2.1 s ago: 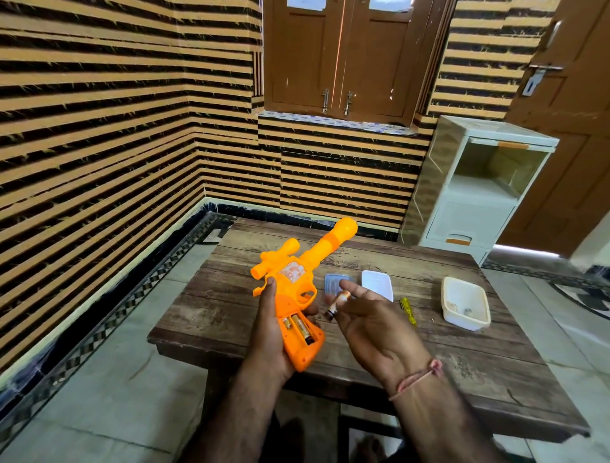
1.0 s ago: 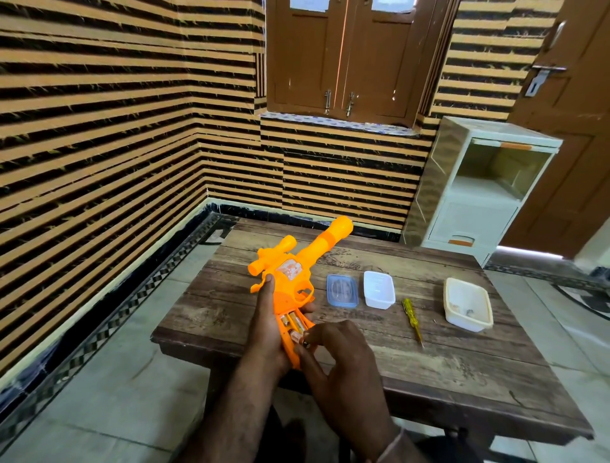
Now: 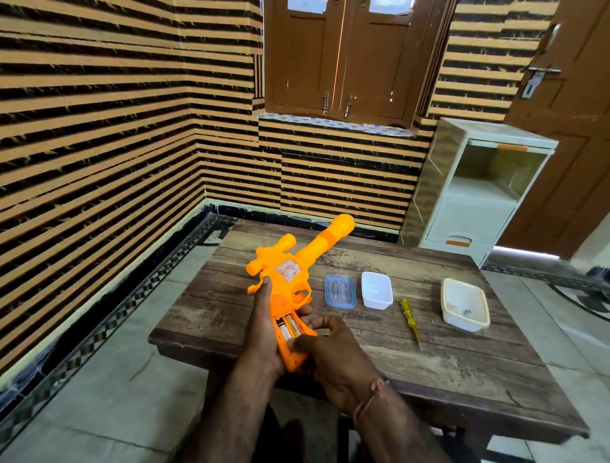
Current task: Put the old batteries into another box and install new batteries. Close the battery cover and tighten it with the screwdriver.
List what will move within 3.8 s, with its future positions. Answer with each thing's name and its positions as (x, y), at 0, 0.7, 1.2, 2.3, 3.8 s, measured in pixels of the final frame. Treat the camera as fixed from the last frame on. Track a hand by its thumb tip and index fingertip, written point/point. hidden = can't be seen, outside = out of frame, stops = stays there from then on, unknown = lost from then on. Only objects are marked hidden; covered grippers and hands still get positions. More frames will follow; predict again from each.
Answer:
orange toy gun: (291, 275) (227, 268) (226, 270) (265, 270) (265, 270)
AA battery: (285, 330) (243, 318) (242, 320) hidden hidden
orange battery cover: hidden (296, 302) (292, 308) (289, 320) (292, 315)
left hand: (273, 276)/(313, 311) (222, 276)/(250, 281) (218, 277)/(247, 280) (264, 279)/(298, 297) (269, 279)/(297, 287)
right hand: (288, 349)/(307, 328) (310, 308)/(307, 304) (299, 305)/(292, 297) (298, 333)/(300, 335) (290, 327)/(299, 317)

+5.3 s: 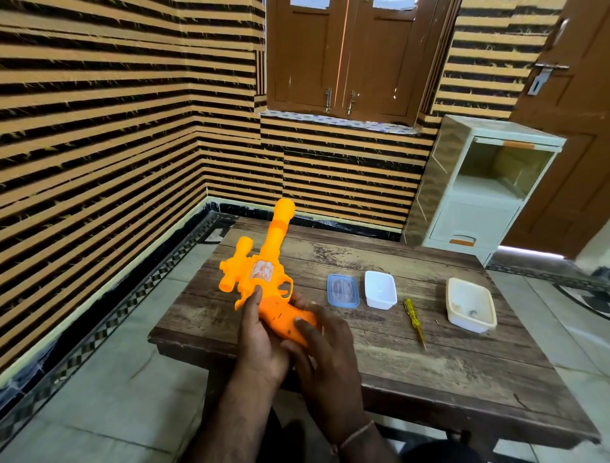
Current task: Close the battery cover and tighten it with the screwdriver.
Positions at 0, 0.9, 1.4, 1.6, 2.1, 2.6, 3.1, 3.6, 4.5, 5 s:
orange battery cover: (287, 321) (286, 331) (285, 334) (288, 336) (296, 326) (298, 329) (294, 310) (294, 313) (295, 319) (294, 322)
left hand: (265, 284)/(299, 291) (264, 284)/(294, 289) (264, 284)/(293, 287) (267, 287)/(294, 286) (273, 291)/(299, 292) (306, 315)/(302, 300) (293, 290)/(287, 273) (292, 293)/(288, 275) (297, 302)/(285, 280) (295, 303)/(288, 283)
right hand: (288, 338)/(295, 319) (284, 348)/(302, 318) (284, 352)/(302, 318) (284, 353)/(294, 326) (294, 344)/(302, 326) (298, 343)/(306, 323) (449, 316)/(442, 314) (441, 320)/(437, 321) (444, 321)/(441, 320) (437, 328)/(440, 329)

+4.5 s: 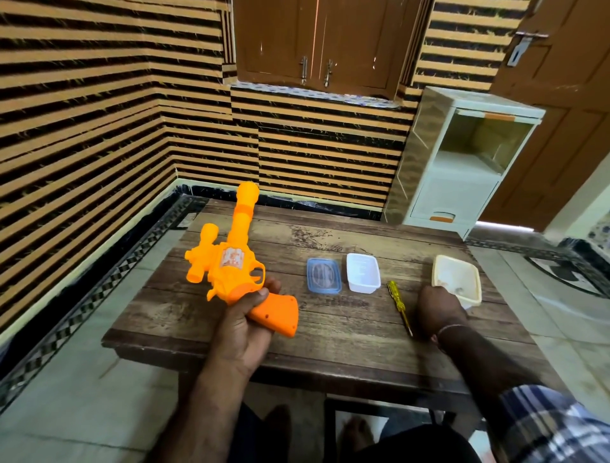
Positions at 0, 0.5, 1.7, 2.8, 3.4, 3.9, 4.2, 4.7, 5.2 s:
orange battery cover: (270, 312) (269, 315) (263, 314) (266, 312) (266, 300) (273, 300) (271, 300) stops
left hand: (272, 292)/(258, 269) (269, 294)/(261, 272) (276, 298)/(278, 285) (272, 295)/(275, 285) (243, 277)/(273, 274) (252, 279)/(281, 278) (252, 281)/(278, 278) (257, 280)/(274, 276) (257, 280)/(271, 280)
right hand: (429, 302)/(426, 301) (422, 309)/(425, 310) (269, 319)/(272, 316) (268, 323)/(276, 315) (253, 344)/(256, 340) (261, 325)/(255, 322) (258, 368)/(260, 347) (275, 313)/(271, 313) (278, 310)/(274, 313)

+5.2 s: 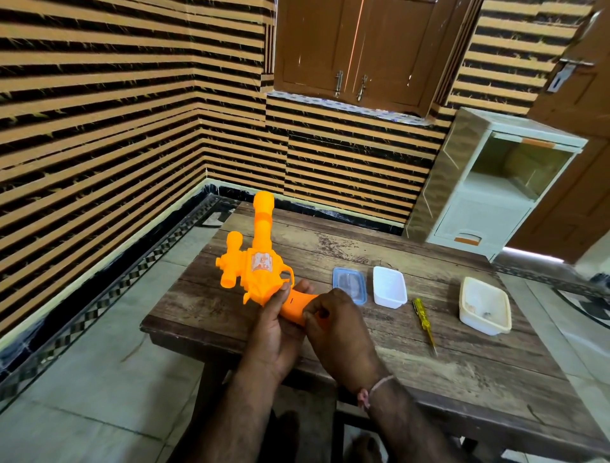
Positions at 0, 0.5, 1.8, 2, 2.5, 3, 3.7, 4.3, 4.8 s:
yellow screwdriver: (425, 323) (425, 323) (425, 323) (425, 323) (423, 312) (349, 287) (330, 288) (321, 290) (321, 287)
right hand: (309, 315)/(306, 317) (313, 313)/(308, 314) (309, 318)/(321, 299) (315, 321)/(319, 299) (421, 321)/(433, 329) (330, 294)/(335, 284) (315, 299)/(319, 287) (307, 300)/(308, 287) (303, 297)/(313, 291)

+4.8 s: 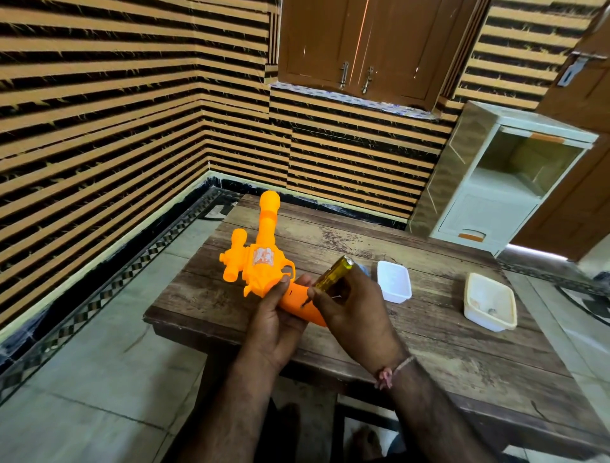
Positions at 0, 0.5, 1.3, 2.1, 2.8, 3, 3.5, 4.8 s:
yellow screwdriver: (328, 280) (317, 272) (316, 285) (313, 292) (311, 295) (316, 288) stops
left hand: (293, 280)/(306, 272) (296, 283)/(306, 272) (293, 282)/(291, 266) stops
right hand: (308, 291)/(319, 284) (306, 286)/(313, 232) (303, 257)/(323, 259) (302, 278)/(319, 263) (300, 279)/(314, 262) (313, 287)/(309, 264) (303, 285)/(302, 255) (313, 281)/(309, 259)

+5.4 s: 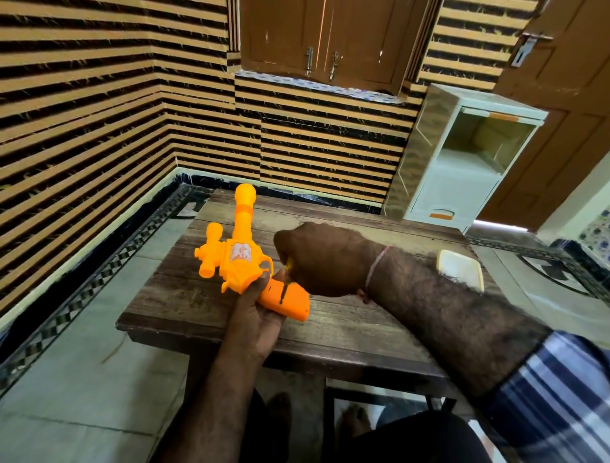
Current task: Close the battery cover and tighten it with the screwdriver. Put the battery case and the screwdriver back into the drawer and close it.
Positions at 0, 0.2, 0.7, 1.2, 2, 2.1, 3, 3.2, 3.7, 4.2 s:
orange toy gun: (242, 256) (243, 256) (242, 255) (242, 255) (240, 253) (237, 254) (225, 262) (235, 253) (230, 260) (230, 260)
orange battery cover: (283, 300) (283, 300) (283, 298) (283, 299) (277, 298) (275, 296) (258, 296) (266, 295) (263, 286) (263, 286)
small metal screw: (279, 305) (280, 304) (281, 303) (280, 304) (274, 302) (273, 301) (256, 302) (263, 301) hidden hidden
yellow screwdriver: (288, 274) (292, 274) (289, 267) (290, 271) (352, 237) (374, 244) (422, 287) (420, 286) (424, 294) (424, 294)
left hand: (273, 273)/(268, 259) (274, 274)/(271, 259) (273, 274)/(270, 260) (273, 273)/(268, 258) (268, 273)/(264, 255) (267, 271)/(263, 254) (237, 289)/(227, 291) (254, 251)/(249, 274) (325, 261)/(314, 245) (328, 261)/(317, 250)
right hand: (283, 269)/(282, 248) (281, 274)/(279, 249) (272, 272)/(283, 249) (284, 272)/(286, 253) (356, 233)/(358, 241) (383, 244)/(380, 248) (417, 282)/(428, 289) (414, 283)/(427, 286) (381, 270)/(386, 270) (377, 276)/(378, 277)

